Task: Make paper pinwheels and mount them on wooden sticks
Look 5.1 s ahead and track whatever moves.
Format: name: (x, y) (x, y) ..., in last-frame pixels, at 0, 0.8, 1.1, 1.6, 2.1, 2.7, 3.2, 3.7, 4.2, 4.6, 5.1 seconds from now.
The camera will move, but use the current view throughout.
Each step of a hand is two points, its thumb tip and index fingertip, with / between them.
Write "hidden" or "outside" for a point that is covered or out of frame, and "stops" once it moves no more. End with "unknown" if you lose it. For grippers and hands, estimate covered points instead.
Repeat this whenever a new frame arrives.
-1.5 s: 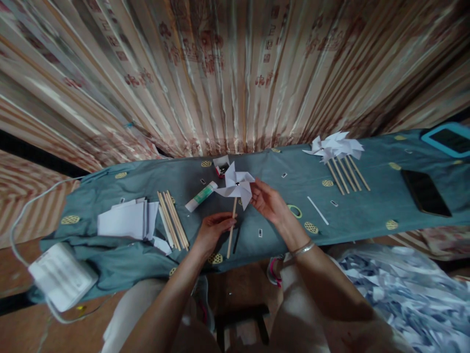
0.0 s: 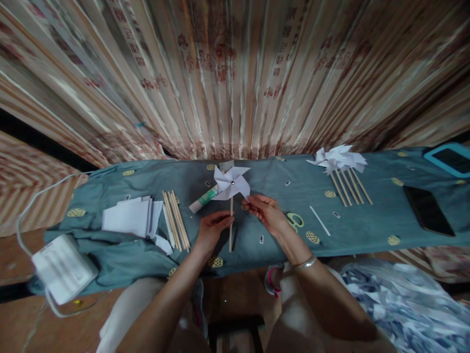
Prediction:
white paper pinwheel on a wooden stick: (232, 187) (234, 189) (235, 189) (238, 190) (237, 190) (250, 199) (250, 199) (250, 199) (248, 198) (245, 195) (242, 194)
left hand: (236, 218)/(232, 214) (238, 220)/(236, 215) (240, 220)/(236, 215) (240, 222)/(238, 215) (239, 223)/(236, 216) (246, 232)/(244, 225) (246, 232)/(244, 225) (246, 230)/(243, 225) (246, 229)/(242, 223) (243, 227)/(240, 220) (243, 225)/(240, 218)
right hand: (248, 198)/(247, 200) (240, 206)/(240, 208) (240, 208)/(240, 209) (234, 211)/(235, 215) (266, 187)/(265, 198) (263, 188)/(262, 195) (261, 191)/(261, 194) (260, 190)/(260, 192) (260, 191)/(262, 193) (255, 194)/(258, 196) (252, 197)/(253, 198)

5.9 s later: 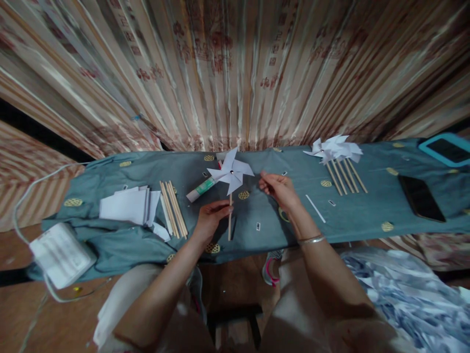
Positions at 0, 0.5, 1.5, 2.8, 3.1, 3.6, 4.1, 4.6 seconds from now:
white paper pinwheel on a wooden stick: (231, 177) (245, 185) (240, 182) (236, 178) (242, 181) (244, 183) (242, 183) (241, 182)
left hand: (235, 208)/(232, 203) (243, 217)/(240, 212) (242, 213)/(238, 208) (240, 210)/(236, 205) (243, 213)/(240, 208) stops
right hand: (259, 172)/(260, 184) (260, 172)/(260, 180) (252, 180)/(253, 181) (238, 188)/(240, 187) (255, 173)/(251, 173) (254, 175)/(256, 174) (252, 178)/(253, 174) (250, 180)/(251, 176)

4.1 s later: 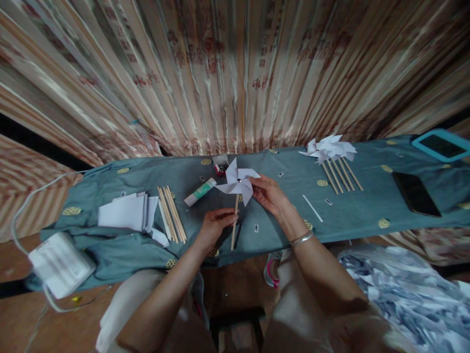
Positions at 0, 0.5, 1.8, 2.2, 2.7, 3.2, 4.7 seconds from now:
right hand: (248, 180)/(249, 177) (246, 183)/(248, 179) (239, 188)/(242, 182) (238, 188)/(240, 182) (236, 188)/(238, 184) (240, 182)/(240, 182) (235, 189)/(238, 188)

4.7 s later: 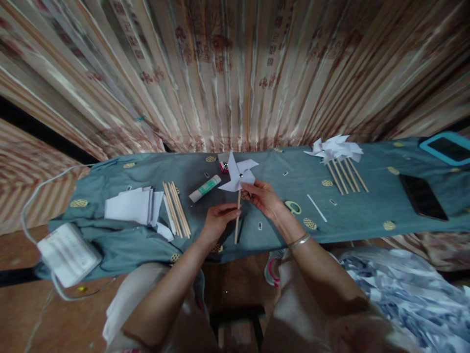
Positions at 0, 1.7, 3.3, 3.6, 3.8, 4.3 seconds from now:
white paper pinwheel on a wooden stick: (240, 180) (316, 150) (317, 154) stops
left hand: (244, 211)/(241, 206) (248, 218)/(248, 214) unknown
right hand: (241, 186)/(243, 184) (318, 159)/(324, 165) (240, 214)/(237, 205) stops

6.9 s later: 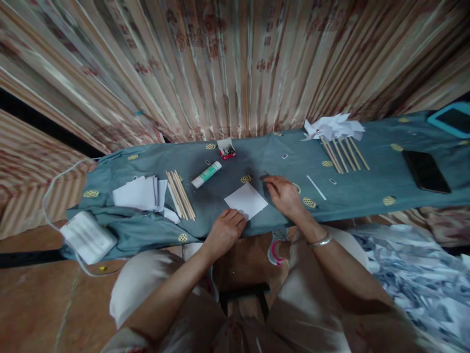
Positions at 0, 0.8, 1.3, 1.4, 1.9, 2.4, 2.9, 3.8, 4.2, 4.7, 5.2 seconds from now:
square sheet of white paper: (246, 201) (244, 199) (243, 198) (245, 198) (245, 196) (247, 199) (245, 198) (234, 202) stops
left hand: (246, 224)/(247, 223) (246, 228)/(249, 226) (244, 230)/(249, 225) (243, 231)/(249, 225) (241, 223)/(246, 218) (233, 212)/(238, 209) (235, 213)/(238, 210) (243, 238)/(250, 221) (242, 237)/(248, 220) stops
right hand: (269, 184)/(262, 182) (244, 178)/(247, 172) (251, 210)/(255, 188) (259, 204)/(264, 184) (258, 212)/(250, 202) (254, 223)/(248, 206) (254, 214)/(247, 214) (247, 200)/(245, 203) stops

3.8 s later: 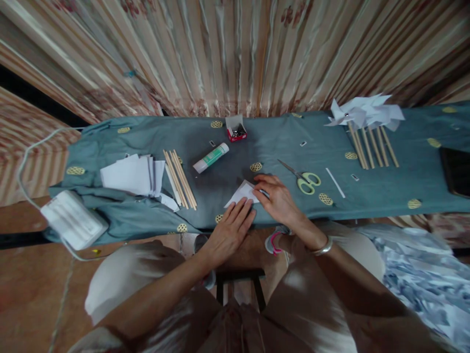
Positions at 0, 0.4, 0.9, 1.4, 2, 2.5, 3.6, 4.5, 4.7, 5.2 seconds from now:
square sheet of white paper: (243, 194) (243, 193) (244, 192) (244, 191) (244, 191) (247, 191) (248, 194) (250, 197) (249, 199) (249, 205)
left hand: (247, 232)/(256, 214) (245, 230)/(254, 213) (245, 227)/(254, 211) (246, 227)/(253, 210) (245, 226)/(254, 210) (245, 225)/(254, 207) (236, 209)/(237, 184) (244, 211)/(249, 207) (241, 209)/(246, 207) (237, 217)/(241, 212)
right hand: (255, 190)/(252, 194) (255, 189)/(252, 192) (254, 188)/(252, 191) (254, 187)/(252, 190) (254, 187)/(251, 189) (251, 195)/(254, 182) (266, 184)/(256, 178) (260, 195)/(256, 187) (265, 197)/(259, 196) (265, 212)/(261, 208)

